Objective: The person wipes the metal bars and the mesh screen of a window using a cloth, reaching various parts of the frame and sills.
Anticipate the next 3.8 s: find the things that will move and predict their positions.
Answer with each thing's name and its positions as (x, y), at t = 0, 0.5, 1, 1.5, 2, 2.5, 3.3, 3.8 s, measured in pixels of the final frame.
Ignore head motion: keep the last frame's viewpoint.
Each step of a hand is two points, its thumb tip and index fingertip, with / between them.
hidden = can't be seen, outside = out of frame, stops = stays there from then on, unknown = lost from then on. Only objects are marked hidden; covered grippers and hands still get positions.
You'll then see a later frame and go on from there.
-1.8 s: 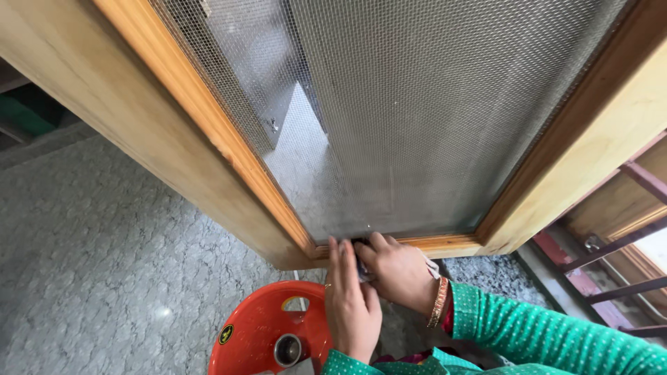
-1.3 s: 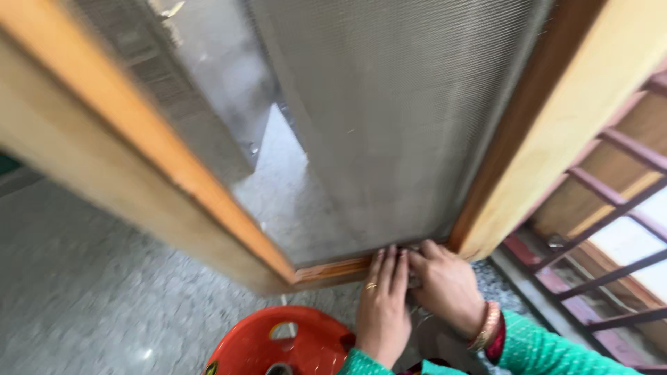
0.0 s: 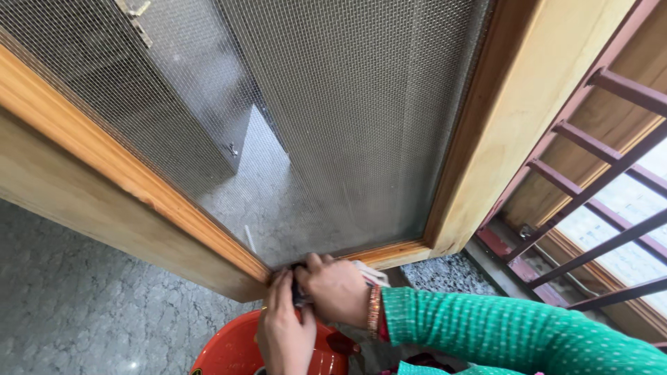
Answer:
beige cloth with navy and red stripes: (333, 279) (343, 292) (371, 279) (354, 288) (343, 288) (329, 288) (348, 283) (349, 282)
left hand: (303, 304)/(287, 271) (309, 319)/(288, 283) (290, 316)/(276, 290) (274, 279)/(265, 261) (215, 221)/(134, 192) (212, 165)/(99, 119) (204, 167)/(107, 122) (204, 163)/(107, 120)
right hand: (315, 306)/(305, 276) (317, 308)/(307, 283) (360, 300)/(346, 272) (298, 307)/(287, 286) (296, 311)/(282, 286) (288, 314)/(280, 292) (292, 315)/(294, 300) (305, 311)/(292, 289)

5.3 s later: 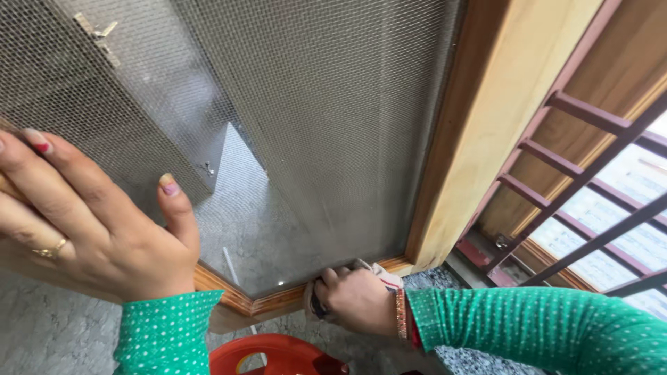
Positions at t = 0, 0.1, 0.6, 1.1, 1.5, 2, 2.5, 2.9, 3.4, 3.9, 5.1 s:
beige cloth with navy and red stripes: (349, 283) (349, 285) (257, 305) (155, 239) (158, 231) (212, 250) (336, 69) outside outside outside hidden
left hand: (159, 181)/(54, 143) (155, 179)/(47, 138) (151, 182)/(51, 140) (136, 208)/(47, 172) (212, 276)/(98, 230) (199, 237)/(98, 187) (259, 40)/outside unknown
right hand: (335, 309)/(321, 282) (324, 316)/(313, 292) (282, 331)/(251, 286) (194, 238)/(128, 192) (195, 244)/(124, 185) (229, 238)/(148, 186) outside outside outside unknown

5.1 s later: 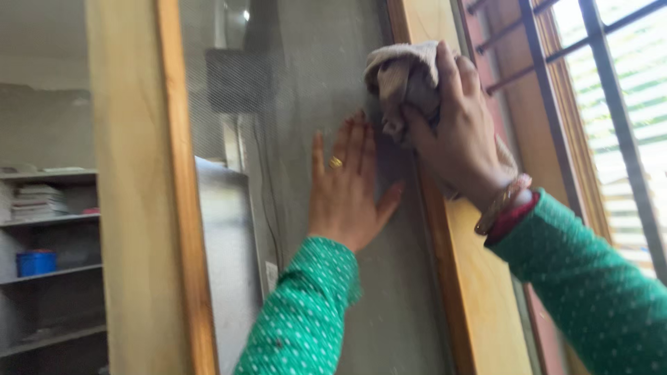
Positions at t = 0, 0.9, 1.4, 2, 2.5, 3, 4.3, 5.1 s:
beige cloth with navy and red stripes: (406, 92) (401, 78) (408, 128) (380, 54) (407, 242) (347, 52) (251, 142) (189, 71)
left hand: (398, 185)/(366, 125) (405, 184)/(364, 122) (390, 184)/(360, 129) (377, 192)/(351, 140) (344, 202)/(328, 154) (311, 191)/(287, 146) (207, 225)/(145, 169) (168, 240)/(108, 186)
right hand: (412, 112)/(446, 42) (404, 106)/(429, 28) (411, 160)/(438, 89) (382, 81)/(401, 7) (401, 275)/(418, 210) (355, 78)/(357, 7) (265, 181)/(261, 110) (186, 97)/(194, 36)

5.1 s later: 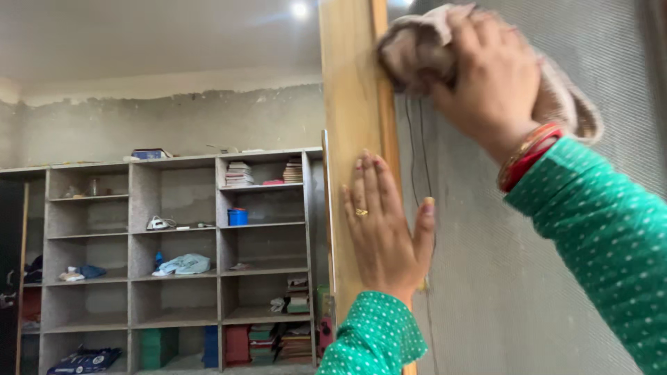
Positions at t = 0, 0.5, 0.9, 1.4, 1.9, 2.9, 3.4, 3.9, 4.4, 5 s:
beige cloth with navy and red stripes: (438, 57) (495, 270) (488, 121) (484, 252) (458, 146) (445, 222) outside (457, 261) outside (449, 364)
left hand: (432, 204)/(376, 158) (442, 310)/(432, 250) (409, 133)/(400, 94) (389, 275)/(370, 236) (356, 148)/(346, 127) (410, 221)/(389, 187) (379, 339)/(348, 349) (414, 272)/(389, 224) outside outside/(394, 339)
right hand: (429, 82)/(450, 24) (421, 319)/(400, 271) (406, 162)/(381, 111) (391, 292)/(364, 243) (367, 185)/(344, 144) (362, 260)/(339, 220) outside (359, 281)/(347, 243) outside outside/(355, 353)

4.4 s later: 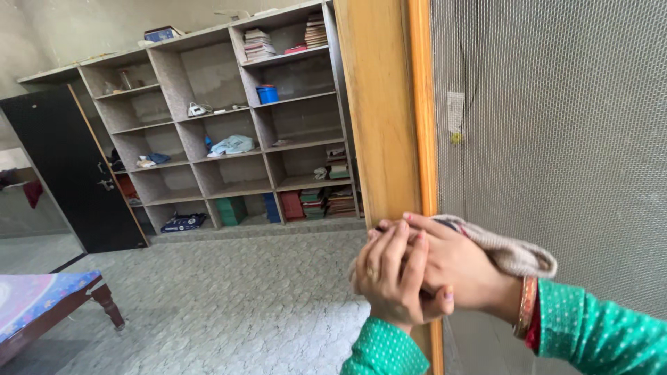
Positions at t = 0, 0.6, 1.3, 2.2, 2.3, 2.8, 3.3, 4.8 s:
beige cloth with navy and red stripes: (485, 245) (490, 181) (498, 212) (493, 287) (493, 282) (481, 361) (481, 334) outside
left hand: (450, 284)/(420, 232) (460, 223)/(427, 165) (464, 226)/(438, 186) (461, 308)/(435, 263) (459, 307)/(435, 262) outside/(433, 352) (470, 370)/(451, 323) outside
right hand: (402, 291)/(369, 251) (409, 216)/(385, 183) (421, 236)/(400, 201) (423, 313)/(399, 274) (421, 308)/(399, 267) outside/(402, 364) (467, 369)/(434, 314) outside

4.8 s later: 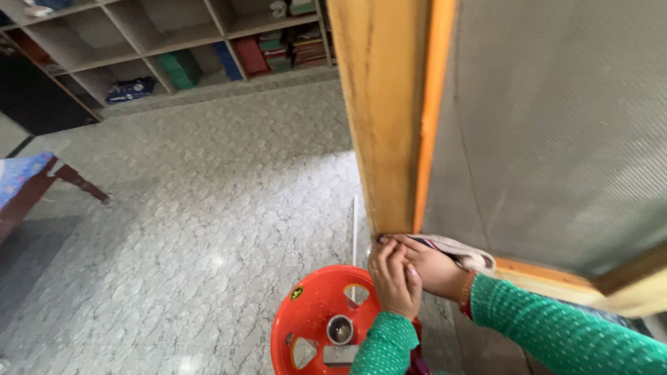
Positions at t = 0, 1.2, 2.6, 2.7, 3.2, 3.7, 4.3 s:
beige cloth with navy and red stripes: (443, 248) (559, 257) (522, 262) (520, 263) (461, 262) (527, 256) (450, 252)
left hand: (412, 267)/(400, 247) (577, 324)/(586, 270) (517, 296)/(540, 261) (498, 287)/(523, 255) (422, 277)/(429, 244) (535, 289)/(555, 261) (413, 267)/(426, 236)
right hand: (402, 277)/(382, 257) (562, 293)/(555, 256) (509, 299)/(506, 269) (498, 298)/(491, 267) (426, 278)/(418, 254) (527, 299)/(518, 268) (425, 273)/(420, 258)

